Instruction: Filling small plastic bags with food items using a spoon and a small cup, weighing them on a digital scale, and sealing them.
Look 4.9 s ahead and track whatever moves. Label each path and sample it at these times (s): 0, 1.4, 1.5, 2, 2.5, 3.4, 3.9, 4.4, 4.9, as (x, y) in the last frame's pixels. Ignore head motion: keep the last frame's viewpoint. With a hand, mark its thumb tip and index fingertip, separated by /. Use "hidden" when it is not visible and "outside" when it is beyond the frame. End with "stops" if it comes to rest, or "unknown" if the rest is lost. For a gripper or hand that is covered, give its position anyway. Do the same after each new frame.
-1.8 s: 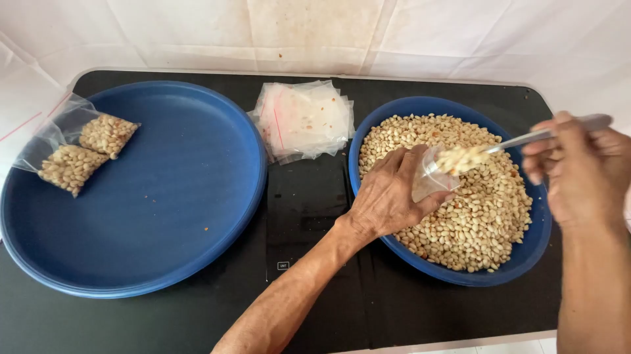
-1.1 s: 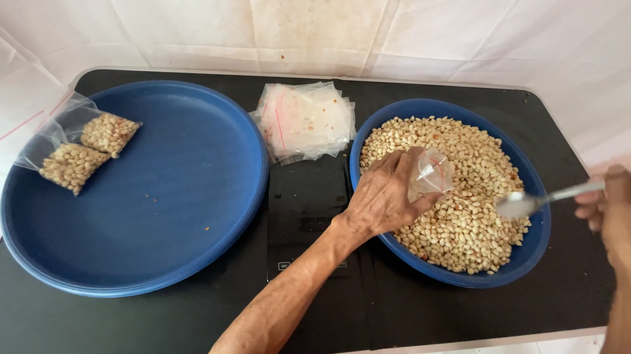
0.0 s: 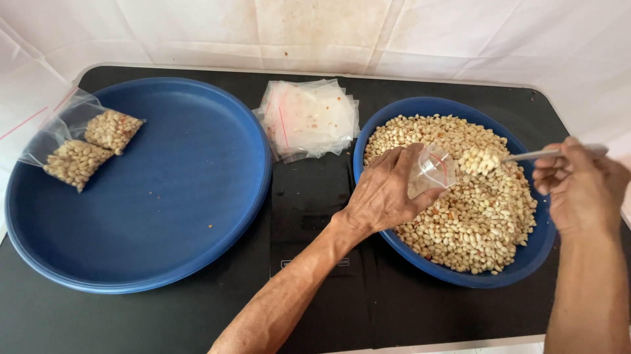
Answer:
metal spoon: (532, 155) (481, 192) (471, 184) (497, 169) (528, 132) (484, 211) (465, 187) (523, 161) (488, 146)
right hand: (564, 139)/(549, 149) (494, 181)/(483, 186) (486, 172)/(478, 180) (519, 158)/(510, 162) (563, 108)/(544, 121) (500, 196)/(489, 202) (480, 175)/(472, 180) (552, 147)/(542, 153) (506, 128)/(491, 143)

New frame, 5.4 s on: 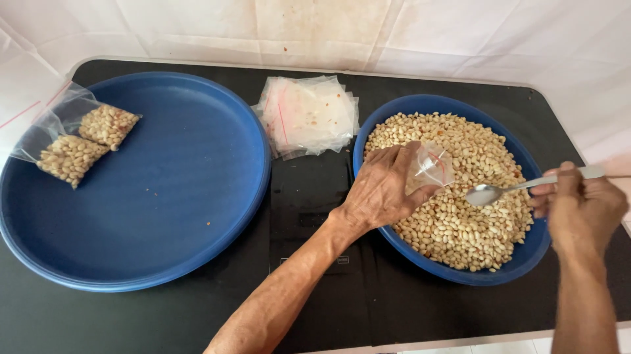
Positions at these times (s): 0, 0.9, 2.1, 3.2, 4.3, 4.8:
metal spoon: (534, 183) (553, 146) (470, 193) (475, 204) stops
small clear zip bag of peanuts: (430, 168) (430, 168) (425, 165) (425, 164) (436, 130) (418, 122)
left hand: (434, 190)/(417, 145) (430, 192)/(419, 143) (427, 185)/(416, 139) (425, 185)/(417, 140) (380, 122)/(387, 131) (388, 127)/(380, 121)
right hand: (566, 163)/(545, 176) (604, 122)/(579, 137) (470, 195)/(489, 174) (493, 196)/(524, 186) (478, 112)/(479, 110) (461, 131)/(469, 116)

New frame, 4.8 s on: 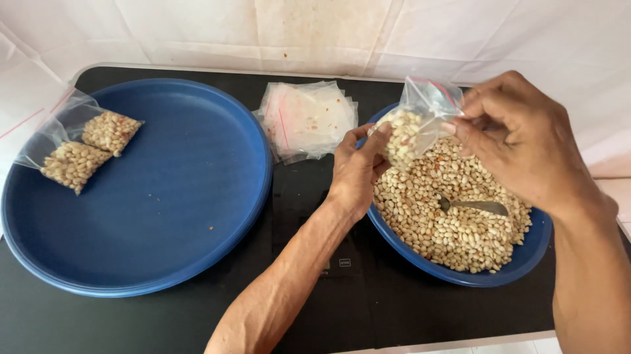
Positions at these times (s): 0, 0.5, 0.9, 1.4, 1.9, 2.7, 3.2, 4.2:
small clear zip bag of peanuts: (414, 126) (372, 159) (341, 176) (316, 189) (312, 190) (313, 196) (313, 189) (316, 190)
left hand: (385, 130)/(377, 125) (326, 137)/(333, 133) (319, 150)/(322, 155) (301, 167)/(304, 171) (294, 177)/(295, 179) (294, 192)/(296, 196) (286, 177)/(291, 178) (269, 178)/(275, 178)
right hand: (456, 133)/(463, 119) (399, 143)/(393, 131) (369, 171)/(364, 158) (335, 183)/(332, 177) (330, 200)/(315, 174) (340, 200)/(331, 203) (346, 187)/(333, 187) (388, 207)/(385, 203)

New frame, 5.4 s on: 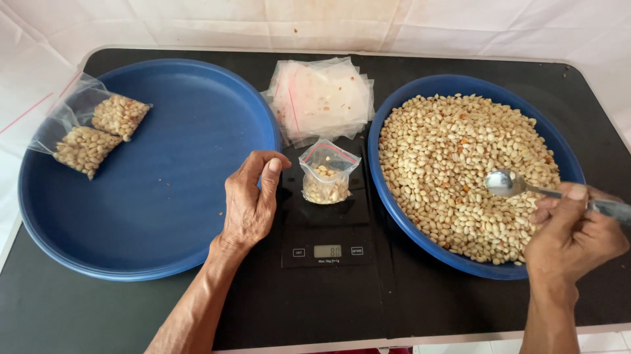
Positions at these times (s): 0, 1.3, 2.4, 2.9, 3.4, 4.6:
metal spoon: (557, 195) (495, 204) (482, 234) (450, 232) (461, 250) (461, 250)
left hand: (274, 162)/(285, 167) (280, 164)/(286, 167) (283, 166)/(285, 168) (285, 166)/(285, 169) (282, 164)/(282, 164) (301, 164)/(301, 162)
right hand: (576, 184)/(542, 194) (504, 194)/(494, 198) (523, 230)/(514, 220) (460, 236)/(468, 224) (480, 249)/(501, 233) (356, 169)/(351, 163)

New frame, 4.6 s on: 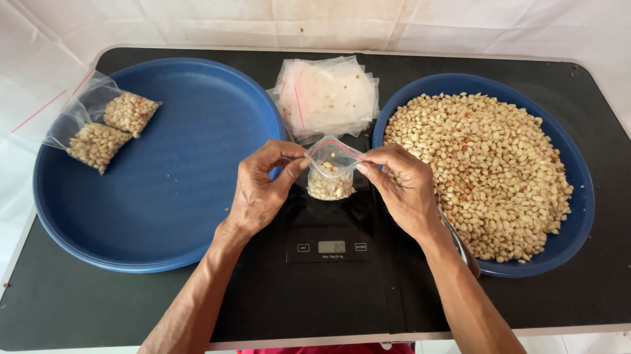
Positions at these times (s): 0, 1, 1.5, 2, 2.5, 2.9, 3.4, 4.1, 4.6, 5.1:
small clear zip bag of peanuts: (332, 171) (351, 181) (364, 236) (371, 256) (366, 261) (367, 258) (364, 261) (357, 255) (364, 260) (359, 264)
left hand: (307, 160)/(307, 158) (302, 170)/(307, 170) (366, 231)/(363, 206) (371, 238)/(369, 234) (371, 238)/(357, 253) (361, 245)/(357, 248) (364, 243)/(352, 252) (357, 253)/(348, 240) (364, 243)/(353, 249) (340, 238)/(335, 265)
right hand: (360, 166)/(356, 160) (384, 161)/(384, 156) (383, 222)/(381, 216) (380, 239)/(379, 236) (377, 247)/(375, 242) (385, 246)/(382, 245) (381, 250)/(377, 247) (375, 245)/(369, 239) (376, 244)/(374, 246) (371, 247)/(366, 253)

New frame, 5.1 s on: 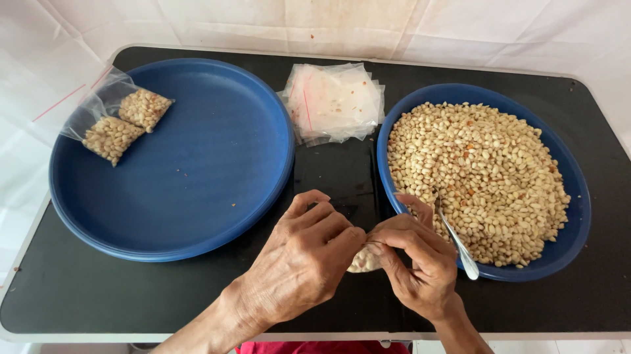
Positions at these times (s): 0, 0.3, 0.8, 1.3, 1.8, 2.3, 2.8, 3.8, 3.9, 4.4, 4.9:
small clear zip bag of peanuts: (364, 256) (363, 256) (365, 258) (366, 257) (359, 255) (356, 256) (357, 255) (358, 255) (360, 253) (354, 247) (263, 193)
left hand: (347, 230)/(341, 255) (357, 238)/(354, 239) (364, 243)/(358, 239) (355, 238)/(347, 245) (337, 228)/(331, 253) (351, 246)/(346, 238) (347, 243)/(338, 249) (325, 239)/(321, 249) (327, 246)/(324, 248) (361, 294)/(341, 240) (284, 235)/(269, 208)
right hand: (375, 240)/(370, 246) (373, 243)/(370, 241) (383, 246)/(373, 241) (383, 246)/(377, 242) (371, 257)/(380, 218) (365, 249)/(355, 240) (374, 247)/(364, 244) (386, 247)/(382, 236) (388, 246)/(386, 235) (392, 219)/(383, 212) (423, 241)/(422, 203)

